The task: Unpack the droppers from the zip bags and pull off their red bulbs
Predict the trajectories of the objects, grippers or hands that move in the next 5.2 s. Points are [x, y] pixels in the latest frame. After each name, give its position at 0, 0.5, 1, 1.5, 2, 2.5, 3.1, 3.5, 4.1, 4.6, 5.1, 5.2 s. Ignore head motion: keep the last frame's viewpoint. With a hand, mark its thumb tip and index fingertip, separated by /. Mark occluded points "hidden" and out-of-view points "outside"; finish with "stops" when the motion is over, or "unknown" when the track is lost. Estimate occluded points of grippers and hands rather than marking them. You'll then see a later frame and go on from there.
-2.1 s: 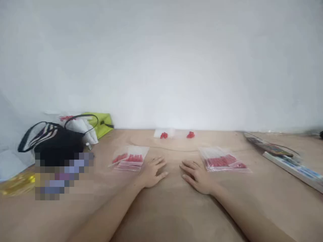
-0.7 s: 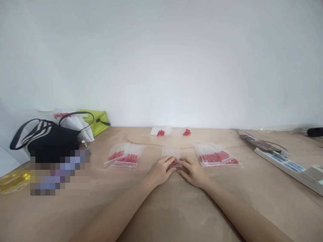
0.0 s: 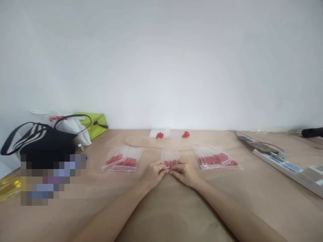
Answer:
clear zip bag: [171, 160] [171, 160] [171, 160] [169, 163] [171, 163] [167, 167] [166, 168] [165, 169] [165, 170] [168, 169] stops
bunch of red-bulb droppers: hidden hidden hidden hidden [173, 166] [170, 168] [169, 169] [171, 171] [175, 171] [201, 155] [191, 161] [191, 162]
left hand: [166, 170]/[167, 174] [166, 171]/[170, 172] [168, 171]/[169, 174] [173, 184]/[174, 173] [167, 175]/[168, 164] [165, 173]/[164, 168] [164, 171]/[165, 168] [163, 173]/[163, 169] [161, 172]/[162, 170] [160, 174]/[163, 164] stops
right hand: [170, 171]/[170, 171] [173, 169]/[172, 173] [171, 170]/[170, 172] [179, 167]/[174, 170] [183, 165]/[181, 166] [178, 176]/[175, 168] [177, 176]/[178, 170] [177, 179]/[176, 173] [178, 178]/[179, 173] [201, 157]/[202, 156] [187, 167]/[188, 164] [187, 166]/[188, 165]

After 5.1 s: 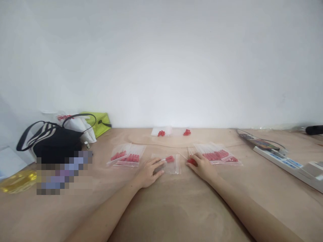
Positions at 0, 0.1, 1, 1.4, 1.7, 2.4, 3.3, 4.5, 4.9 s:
clear zip bag: [169, 165] [169, 165] [169, 164] [168, 164] [167, 166] [168, 166] [166, 161] [156, 153] [129, 148]
small bunch of red-bulb droppers: [168, 160] [168, 160] [168, 160] [168, 160] [170, 164] [174, 163] [188, 156] hidden hidden
left hand: [162, 172]/[166, 162] [163, 172]/[166, 162] [163, 171]/[166, 162] [162, 168]/[164, 160] [162, 168]/[165, 164] [162, 168]/[165, 162] [173, 170]/[175, 161] [150, 148]/[151, 145] [124, 147]/[122, 142]
right hand: [189, 163]/[189, 161] [188, 162]/[189, 161] [190, 155]/[192, 158] [181, 163]/[179, 165] [174, 167]/[177, 164] [179, 166]/[179, 165] [192, 159]/[186, 159] [186, 161]/[182, 161] [183, 164]/[184, 162]

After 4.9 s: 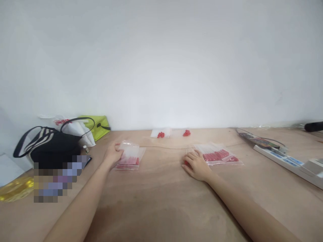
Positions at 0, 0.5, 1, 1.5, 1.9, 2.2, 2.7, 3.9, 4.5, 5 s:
clear zip bag: [114, 153] [109, 149] [103, 145] [168, 160] [167, 160] [166, 160] [166, 160] [165, 159] [165, 162] [168, 168]
right hand: [184, 165]/[184, 164] [183, 166]/[184, 164] [183, 166]/[184, 164] [178, 169]/[173, 162] [179, 166]/[176, 169] [178, 166]/[176, 169] [176, 169]/[177, 171] [175, 168]/[173, 171] [176, 173]/[173, 176] [181, 167]/[177, 166]

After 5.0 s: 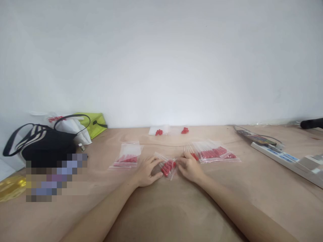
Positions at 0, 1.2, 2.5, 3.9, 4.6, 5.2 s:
clear zip bag: [166, 165] [164, 168] [165, 171] [167, 172] [164, 171] [162, 171]
bunch of red-bulb droppers: [167, 165] [167, 166] [172, 164] [182, 154] stops
dropper with red bulb: hidden [166, 150] [166, 150] [176, 150] [175, 154] [175, 154]
left hand: [162, 174]/[165, 162] [161, 169]/[163, 168] [160, 166]/[160, 170] [176, 153]/[177, 156] [157, 169]/[162, 165] [158, 173]/[158, 166]
right hand: [179, 165]/[174, 164] [171, 171]/[170, 169] [175, 169]/[174, 168] [180, 157]/[181, 157] [176, 174]/[175, 173] [168, 181]/[168, 177]

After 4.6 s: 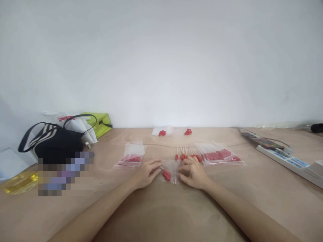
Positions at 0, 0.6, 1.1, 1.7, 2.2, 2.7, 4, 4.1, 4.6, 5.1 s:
clear zip bag: [167, 171] [165, 171] [165, 172] [166, 173] [168, 173] [167, 171] [140, 147] [135, 148] stops
small bunch of red-bulb droppers: [166, 173] [166, 173] [168, 172] [174, 169] [178, 164] [198, 146] hidden hidden hidden hidden
left hand: [160, 169]/[166, 165] [161, 173]/[161, 166] [160, 175]/[158, 173] [160, 177]/[163, 171] [159, 177]/[162, 169] [166, 172]/[171, 164] [138, 142]/[133, 138] [132, 143]/[126, 139] [142, 167]/[144, 163] [140, 155]/[142, 158]
right hand: [179, 175]/[178, 174] [171, 181]/[171, 177] [173, 178]/[173, 176] [176, 174]/[175, 172] [181, 166]/[180, 167] [198, 146]/[196, 144] [185, 163]/[182, 163] stops

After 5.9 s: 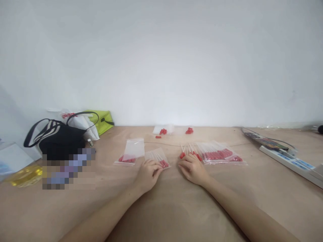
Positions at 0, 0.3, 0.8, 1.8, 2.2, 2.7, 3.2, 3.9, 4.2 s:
clear zip bag: [157, 159] [157, 158] [156, 158] [157, 160] [165, 165] stops
left hand: [162, 168]/[164, 172] [162, 169]/[163, 172] [163, 167]/[162, 171] [161, 164]/[163, 169] [160, 166]/[165, 162] [161, 176]/[162, 169] [163, 176]/[163, 169] [162, 171]/[161, 169] [162, 171]/[160, 168]
right hand: [180, 166]/[178, 167] [169, 172]/[167, 170] [168, 168]/[168, 171] [167, 171]/[166, 175] [176, 169]/[176, 173] [175, 171]/[171, 170] [171, 167]/[166, 165] [170, 171]/[170, 168] [175, 168]/[176, 163]

